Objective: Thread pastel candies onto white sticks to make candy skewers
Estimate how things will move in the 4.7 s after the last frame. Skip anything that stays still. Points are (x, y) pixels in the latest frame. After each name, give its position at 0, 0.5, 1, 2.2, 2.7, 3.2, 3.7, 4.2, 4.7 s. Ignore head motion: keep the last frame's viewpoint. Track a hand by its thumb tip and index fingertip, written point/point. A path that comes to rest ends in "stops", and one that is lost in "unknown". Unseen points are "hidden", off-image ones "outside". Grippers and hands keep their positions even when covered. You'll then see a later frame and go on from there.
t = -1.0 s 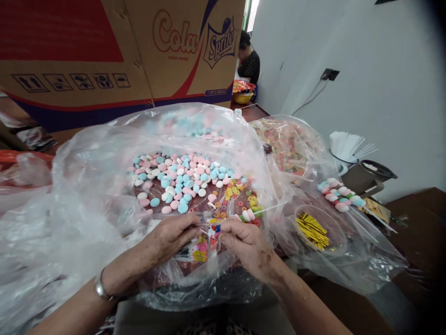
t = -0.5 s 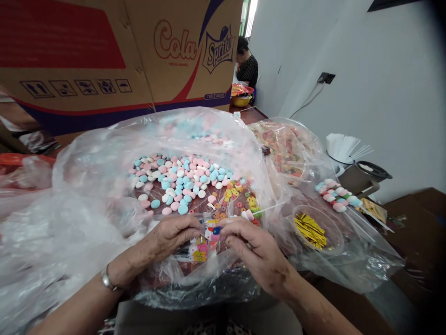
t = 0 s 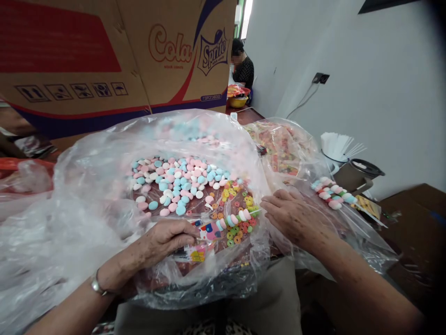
pastel candy skewer with green rings: (238, 219) (236, 213) (232, 220) (218, 242) (223, 223) (206, 229) (211, 225) (211, 227) (208, 229)
clear printed candy wrapper: (201, 232) (195, 232) (195, 231) (204, 236) (209, 207) (188, 212) (197, 210) (203, 211) (197, 213)
left hand: (191, 238)/(195, 242) (187, 239)/(184, 246) (189, 241)/(186, 247) (204, 242)/(213, 240) (208, 235)/(216, 233) (194, 184)/(187, 186) (204, 189)/(200, 194) (207, 193)/(209, 198) (195, 182)/(199, 194)
right hand: (269, 212)/(266, 214) (268, 207)/(263, 213) (269, 214)/(259, 216) (243, 254)/(241, 269) (238, 246)/(235, 261) (229, 253)/(225, 267) (228, 250)/(221, 263) (220, 251)/(217, 271) (222, 253)/(219, 272)

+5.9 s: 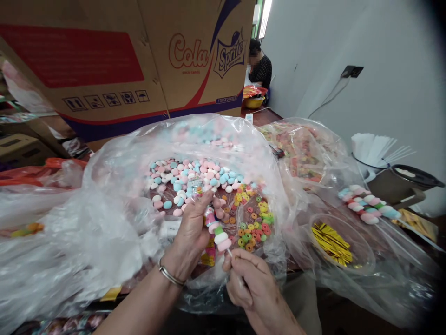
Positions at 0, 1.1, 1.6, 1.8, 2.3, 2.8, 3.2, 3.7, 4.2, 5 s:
pastel candy skewer with green rings: (217, 231) (223, 228) (225, 229) (223, 226) (220, 229) (217, 232) (219, 229) (218, 223) (220, 206) (237, 214)
clear printed candy wrapper: (210, 216) (217, 219) (222, 222) (220, 220) (213, 220) (215, 221) (215, 222) (216, 218) (218, 202) (238, 207)
left hand: (216, 190)/(214, 197) (221, 191)/(221, 200) (226, 193)/(221, 205) (221, 193)/(222, 201) (212, 191)/(212, 200) unknown
right hand: (230, 259)/(227, 272) (234, 253)/(233, 272) (235, 249)/(227, 256) (232, 249)/(230, 262) (235, 256)/(228, 267) (235, 260)/(225, 259) (234, 256)/(224, 264) (235, 251)/(229, 262) (234, 247)/(224, 247) (237, 230)/(235, 236)

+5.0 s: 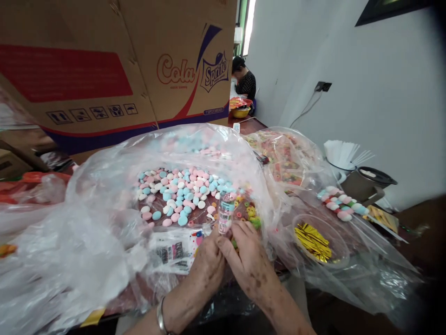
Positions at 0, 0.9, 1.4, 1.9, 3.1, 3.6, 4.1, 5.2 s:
pastel candy skewer with green rings: (224, 220) hidden hidden (234, 253) (235, 255) (220, 266) (212, 262) (193, 253)
clear printed candy wrapper: (226, 213) hidden hidden (234, 253) (234, 257) (215, 266) (209, 254) (195, 230)
left hand: (235, 238)/(238, 245) (225, 250)/(236, 248) (228, 264)/(245, 262) (244, 241)/(239, 254) (246, 238)/(239, 245) (244, 273)/(247, 276) (239, 253)/(244, 260) (211, 216)/(213, 218)
right hand: (225, 235)/(224, 241) (229, 252)/(228, 250) (249, 261)/(262, 277) (312, 239)/(302, 234) (249, 242)/(243, 250) (243, 262)/(240, 267) (250, 251)/(244, 254) (195, 259)/(199, 268)

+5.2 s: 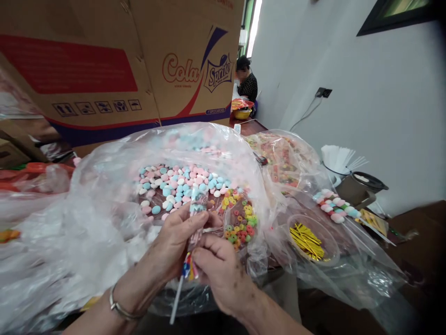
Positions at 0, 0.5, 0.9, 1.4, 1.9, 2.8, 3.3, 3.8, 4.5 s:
pastel candy skewer with red rings: (331, 213) (331, 213) (331, 213) (331, 213) (331, 213) (331, 213) (334, 213) (284, 228) (245, 246)
clear printed candy wrapper: hidden (177, 246) (177, 246) (185, 244) (198, 230) (215, 234) (214, 240) (209, 237) (211, 249)
right hand: (194, 250)/(196, 259) (216, 241)/(217, 251) (195, 231)/(188, 228) (194, 223)/(189, 230) (204, 225)/(209, 237) (295, 217)/(292, 216) (357, 228)/(353, 239) (326, 246)/(315, 240) (289, 252)/(277, 249)

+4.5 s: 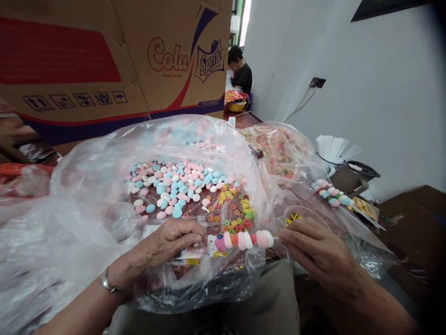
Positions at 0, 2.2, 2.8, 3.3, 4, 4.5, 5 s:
pastel candy skewer with red rings: (243, 240) (222, 252) (213, 231) (205, 235) (201, 230) (202, 229) (198, 219)
clear printed candy wrapper: (208, 245) (210, 252) (187, 215) (186, 221) (192, 219) (196, 219) (192, 213)
left hand: (201, 236)/(201, 245) (215, 252)/(225, 254) (190, 226)/(190, 214) (191, 201)/(191, 210) (194, 199)/(199, 207) (210, 206)/(209, 213) (210, 206)/(208, 215)
right hand: (287, 243)/(275, 242) (244, 262)/(245, 278) (236, 258)/(235, 266) (234, 254)/(225, 255) (216, 253)/(215, 266) (214, 252)/(212, 266) (223, 256)/(217, 270)

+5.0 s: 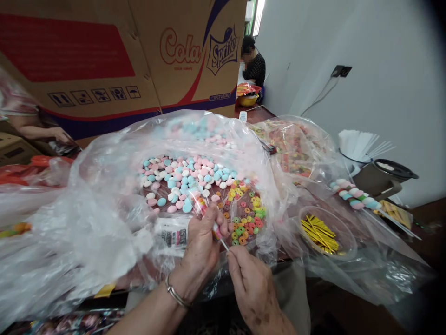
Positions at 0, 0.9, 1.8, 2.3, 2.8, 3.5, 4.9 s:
pastel candy skewer with red rings: (208, 215) (222, 211) (220, 230) (218, 242) (220, 249) (225, 259) hidden
clear printed candy wrapper: (203, 208) (221, 203) (219, 226) (218, 242) (220, 249) (224, 262) hidden
left hand: (221, 202)/(219, 212) (243, 234)/(241, 253) unknown
right hand: (233, 254)/(227, 267) (228, 229)/(228, 232) (239, 250)/(236, 255) (299, 217)/(296, 228) (320, 226)/(311, 224) (322, 212)/(313, 213) (236, 252)/(224, 257)

